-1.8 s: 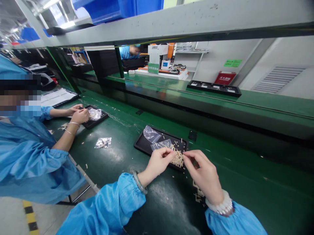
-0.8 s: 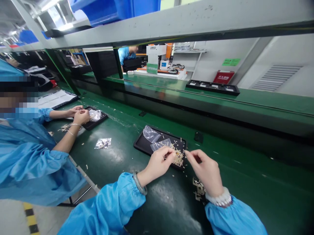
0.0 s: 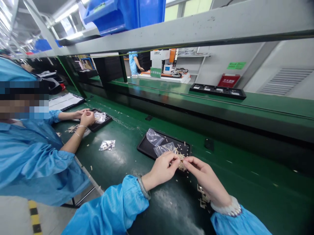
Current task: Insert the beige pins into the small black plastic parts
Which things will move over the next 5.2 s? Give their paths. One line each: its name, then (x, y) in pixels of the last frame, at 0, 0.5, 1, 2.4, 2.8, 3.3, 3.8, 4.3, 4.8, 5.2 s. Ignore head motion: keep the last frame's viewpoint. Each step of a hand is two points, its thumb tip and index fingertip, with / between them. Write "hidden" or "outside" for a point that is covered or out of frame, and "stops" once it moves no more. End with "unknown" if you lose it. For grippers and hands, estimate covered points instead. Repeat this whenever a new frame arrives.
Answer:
left hand: (179, 160)/(180, 164) (179, 159)/(179, 165) (180, 164)/(179, 164) (186, 177)/(188, 172) (186, 178)/(188, 172) (186, 177)/(188, 172) (190, 179)/(193, 178) (204, 201)/(206, 202) (215, 201)/(211, 200) (211, 195)/(212, 197)
right hand: (183, 160)/(181, 163) (187, 159)/(188, 165) (188, 197)/(192, 205) (194, 151)/(191, 150) (194, 150)/(190, 151) (200, 149)/(195, 148) (221, 206)/(217, 206) (218, 203)/(215, 207) (220, 206)/(214, 206) (221, 199)/(215, 205)

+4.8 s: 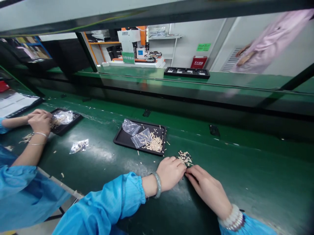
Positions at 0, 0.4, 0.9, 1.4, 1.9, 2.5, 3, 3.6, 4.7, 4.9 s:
left hand: (186, 170)/(183, 171) (179, 168)/(181, 169) (162, 157)/(163, 150) (157, 152)/(159, 153) (156, 154)/(160, 156) (153, 146)/(154, 149) (152, 144)/(154, 147) (150, 142)/(151, 144) (152, 145)/(155, 147) (152, 146)/(155, 148)
right hand: (189, 173)/(185, 175) (188, 168)/(184, 174) (167, 158)/(168, 161) (162, 154)/(161, 157) (162, 156)/(158, 155) (163, 143)/(163, 145) (161, 142)/(157, 141) (161, 142)/(158, 140) (156, 148)/(154, 146) (156, 148)/(154, 146)

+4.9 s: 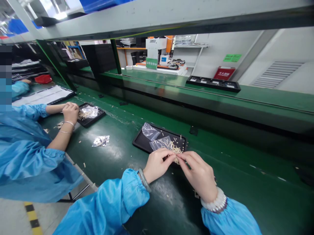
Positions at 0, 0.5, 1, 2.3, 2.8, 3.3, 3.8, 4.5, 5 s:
left hand: (175, 155)/(178, 158) (176, 157)/(177, 160) (174, 159)/(176, 159) (174, 156)/(176, 159) (177, 161)/(178, 164) (177, 160)/(180, 161) stops
right hand: (180, 158)/(177, 156) (180, 159)/(178, 159) (181, 160)/(177, 159) (179, 157)/(176, 156) (180, 161)/(180, 164) (192, 150)/(190, 150) (190, 151)/(187, 151) (189, 150)/(188, 150) (193, 151)/(187, 150)

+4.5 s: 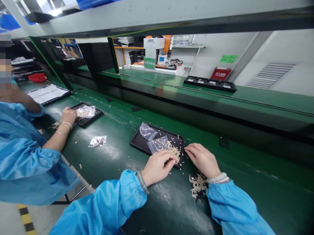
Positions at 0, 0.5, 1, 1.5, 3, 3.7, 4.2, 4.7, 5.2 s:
small beige pin: hidden hidden hidden hidden hidden (190, 176) (187, 170) (184, 164) (180, 159)
left hand: (175, 161)/(177, 162) (175, 161)/(177, 162) (182, 173)/(183, 174) (204, 185)/(200, 181) (197, 185)/(204, 189) (189, 174)/(190, 176) (185, 170)/(188, 170) (183, 165)/(184, 161) (178, 160)/(179, 162)
right hand: (186, 150)/(185, 150) (190, 150)/(185, 149) (207, 183)/(205, 184) (211, 180)/(204, 180) (200, 187)/(193, 184) (192, 174)/(191, 178) (207, 176)/(201, 173) (188, 167)/(187, 170) (184, 163)/(182, 162)

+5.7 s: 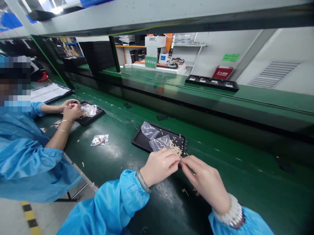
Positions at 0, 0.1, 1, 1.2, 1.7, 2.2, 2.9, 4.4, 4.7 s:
small black plastic part: (128, 105) (128, 105) (128, 105) (128, 105) (128, 105) (128, 105) (128, 105) (160, 102) (219, 189)
small beige pin: hidden hidden hidden hidden (180, 158) (182, 157) (178, 156) hidden (210, 188)
left hand: (178, 161)/(180, 163) (178, 164)/(180, 164) (175, 154)/(175, 158) (176, 154)/(175, 158) (178, 156)/(180, 161) (178, 157)/(178, 161) (176, 156)/(177, 160) (154, 106)/(156, 103) (188, 174)/(190, 171)
right hand: (183, 164)/(178, 163) (182, 165)/(179, 167) (184, 156)/(181, 153) (186, 155)/(182, 153) (182, 161)/(179, 159) (187, 158)/(184, 160) (181, 156)/(178, 158) unknown

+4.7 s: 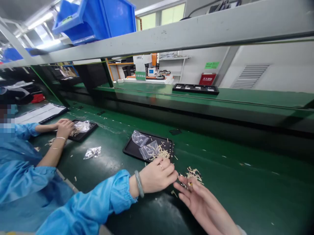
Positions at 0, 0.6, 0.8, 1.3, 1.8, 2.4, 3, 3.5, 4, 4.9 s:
small black plastic part: (178, 178) (175, 180) (172, 180) (170, 179) (171, 180) (171, 180) (166, 181) (164, 180) (163, 180) (164, 185)
small beige pin: (189, 185) (184, 188) (182, 189) (180, 190) (180, 191) (181, 192) (177, 195) hidden hidden hidden
left hand: (172, 175)/(175, 172) (174, 171)/(177, 164) (174, 173)/(178, 165) (174, 174)/(177, 164) (175, 177)/(177, 165) (176, 178)/(176, 165) (175, 174)/(170, 171) (172, 173)/(168, 174) (171, 174)/(167, 176) (174, 172)/(172, 181)
right hand: (193, 182)/(188, 178) (187, 186)/(187, 192) (184, 188)/(185, 196) (181, 188)/(182, 198) (182, 188)/(184, 198) (183, 192)/(184, 200) (178, 192)/(178, 198) (180, 194)/(178, 198) (181, 198)/(176, 196) (179, 193)/(171, 189)

